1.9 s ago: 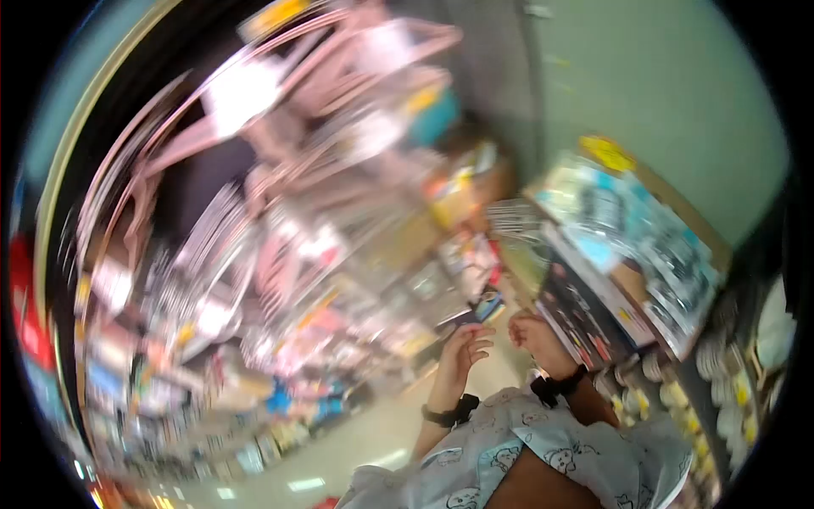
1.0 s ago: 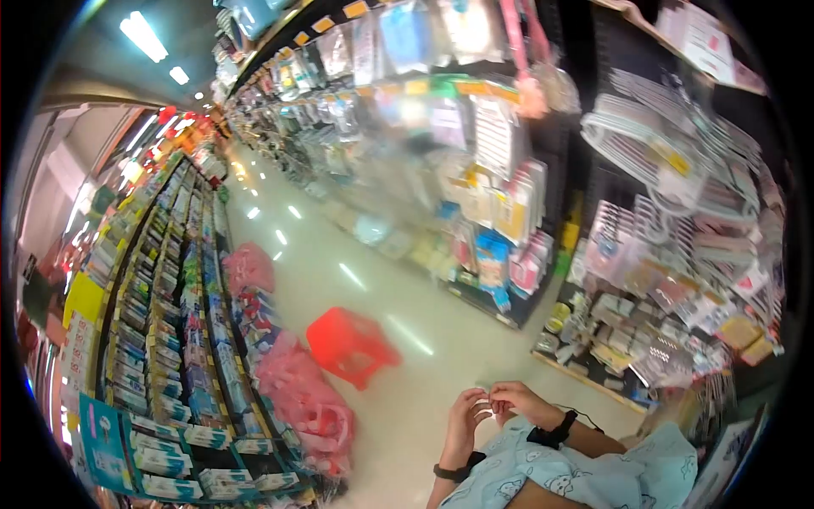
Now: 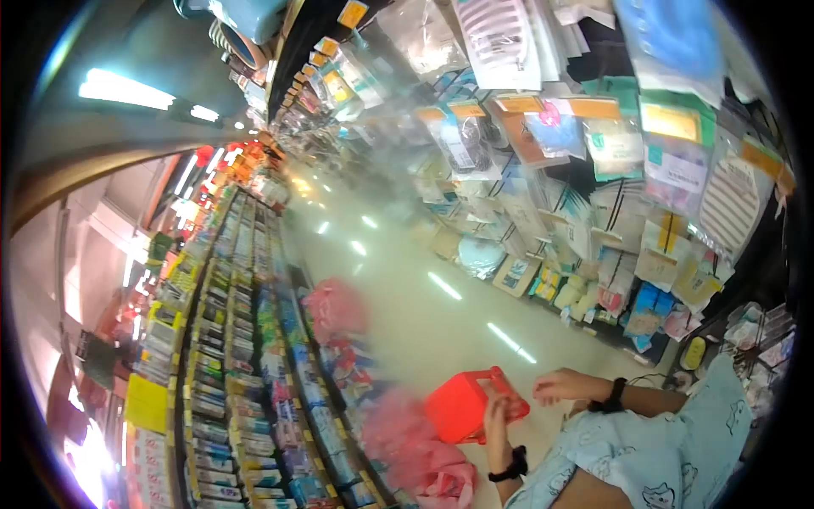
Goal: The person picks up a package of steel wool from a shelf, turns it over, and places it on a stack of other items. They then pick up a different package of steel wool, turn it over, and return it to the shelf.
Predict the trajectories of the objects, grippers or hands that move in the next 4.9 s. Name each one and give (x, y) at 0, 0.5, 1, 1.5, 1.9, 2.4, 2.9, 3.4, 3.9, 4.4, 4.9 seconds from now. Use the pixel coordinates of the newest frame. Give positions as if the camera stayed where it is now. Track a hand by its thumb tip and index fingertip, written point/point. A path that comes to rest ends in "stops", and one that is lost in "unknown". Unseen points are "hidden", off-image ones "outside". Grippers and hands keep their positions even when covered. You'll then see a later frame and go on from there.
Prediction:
steel wool pack in clear bag with blue tab: hidden hidden (434, 106) (434, 106) (434, 106) (456, 118) (440, 121) (395, 160) (434, 261) (517, 426) outside
left hand: (501, 401)/(507, 394) (451, 318)/(458, 313) (406, 257)/(415, 257) (405, 182)/(411, 179) (419, 147)/(429, 142) (426, 147)/(439, 144) (427, 156)/(439, 154) (434, 184)/(448, 183) (474, 296)/(489, 310) (523, 443)/(529, 457) outside
right hand: (538, 393)/(537, 398) (479, 297)/(477, 300) (427, 216)/(426, 220) (426, 168)/(427, 162) (442, 136)/(450, 132) (471, 138)/(474, 132) (451, 147)/(456, 141) (418, 195)/(435, 182) (435, 301)/(454, 301) (491, 450)/(502, 459) outside

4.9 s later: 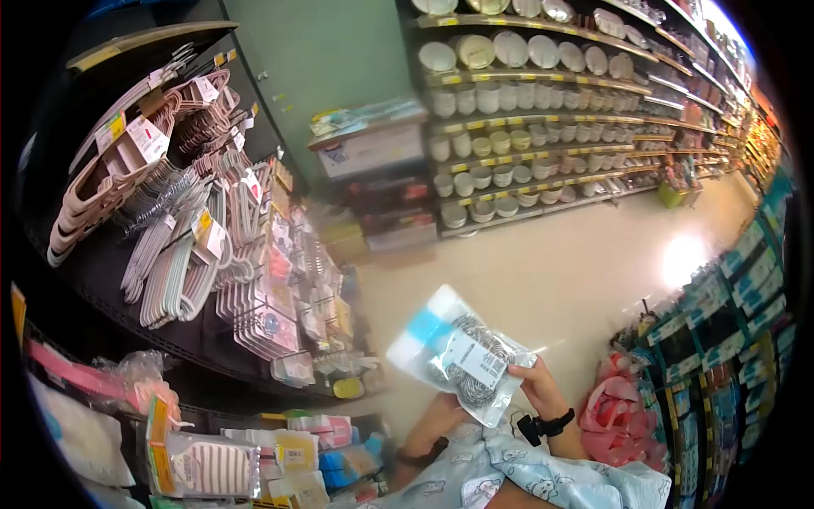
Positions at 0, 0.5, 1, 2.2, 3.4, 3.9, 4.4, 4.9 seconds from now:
steel wool pack in clear bag with blue tab: (463, 356) (408, 225) (385, 176) (351, 96) hidden hidden hidden hidden
left hand: (479, 405)/(481, 385) (424, 262)/(414, 258) (393, 189)/(395, 194) (345, 113)/(348, 115) (366, 172)/(363, 173) (421, 206)/(413, 210) (453, 290)/(444, 297) (435, 397)/(423, 401)
right hand: (509, 367)/(502, 348) (445, 234)/(439, 227) (415, 178)/(410, 185) (365, 113)/(364, 117) (346, 58)/(335, 49) (381, 57)/(346, 46) (402, 260)/(397, 276) (403, 361)/(404, 378)

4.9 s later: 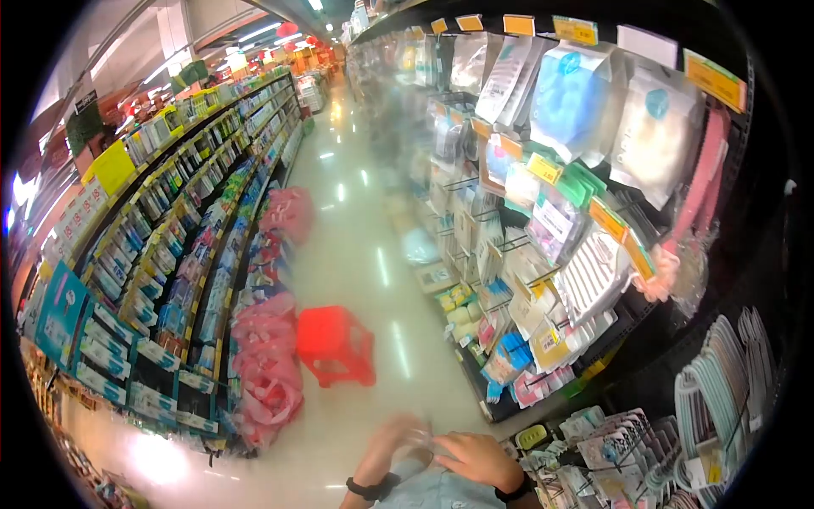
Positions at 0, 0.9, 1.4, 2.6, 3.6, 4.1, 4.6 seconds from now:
steel wool pack in clear bag with blue tab: (448, 137) (448, 137) (448, 137) (415, 178) (339, 397) outside hidden
left hand: (405, 426)/(418, 422) (368, 258)/(375, 259) (379, 180)/(384, 182) (400, 182)/(402, 183) (381, 363)/(386, 363) outside outside
right hand: (437, 458)/(437, 442) (405, 271)/(406, 268) (427, 164)/(431, 165) (381, 192)/(383, 193) (176, 340)/(134, 348) unknown

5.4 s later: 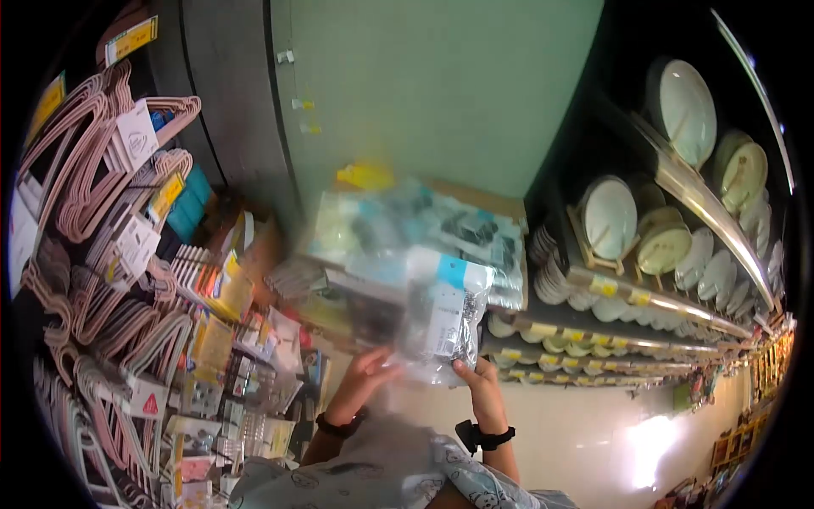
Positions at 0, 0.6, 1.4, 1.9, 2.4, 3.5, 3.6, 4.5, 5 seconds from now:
steel wool pack in clear bag with blue tab: (444, 318) (412, 222) (412, 222) (412, 222) hidden hidden hidden hidden hidden
left hand: (397, 367)/(399, 355) (399, 264)/(409, 260) (426, 385)/(429, 374) (403, 487)/(402, 475) outside unknown
right hand: (458, 362)/(452, 360) (425, 278)/(416, 277) (442, 349)/(435, 355) (451, 421)/(394, 375) unknown

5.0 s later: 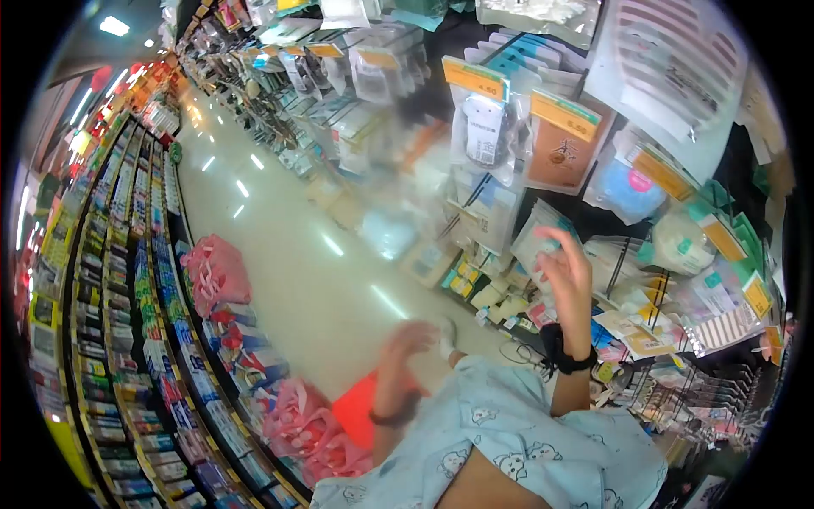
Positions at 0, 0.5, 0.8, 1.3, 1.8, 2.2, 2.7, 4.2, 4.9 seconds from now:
smaller steel wool pack with blue tab: (483, 132) (483, 132) (477, 123) (418, 122) (456, 251) (531, 492) outside hidden hidden
left hand: (417, 334)/(428, 326) (382, 225)/(395, 224) (364, 241)/(370, 243) (379, 205)/(385, 209) (423, 233)/(430, 235) (449, 301)/(456, 300) (564, 486)/(549, 494) unknown
right hand: (542, 254)/(542, 231) (504, 183)/(510, 178) (482, 189)/(489, 194) (391, 205)/(397, 221) (406, 315)/(406, 331) (452, 488)/(440, 484) outside unknown

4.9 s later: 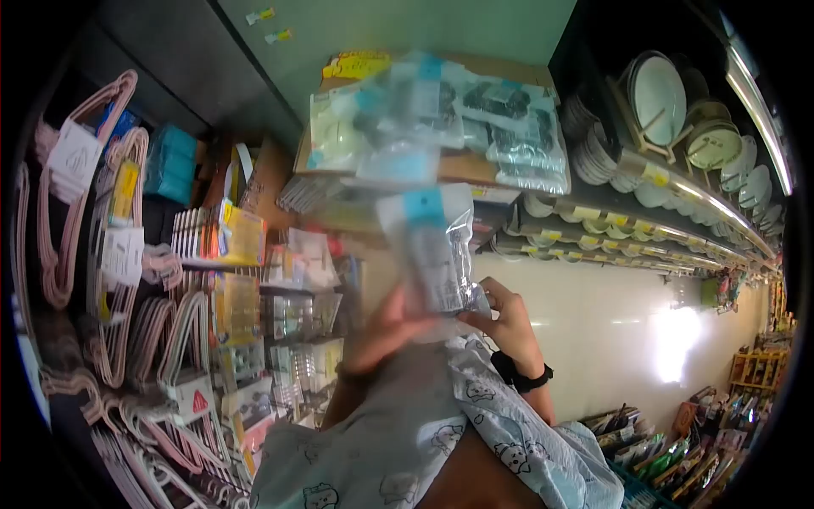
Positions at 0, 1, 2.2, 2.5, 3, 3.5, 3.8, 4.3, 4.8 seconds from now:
smaller steel wool pack with blue tab: (430, 252) (400, 144) outside outside outside outside outside outside outside
left hand: (435, 318)/(429, 268) (436, 184)/(403, 159) outside outside outside outside outside outside outside
right hand: (461, 316)/(469, 296) (449, 178)/(437, 145) outside outside outside outside outside outside outside

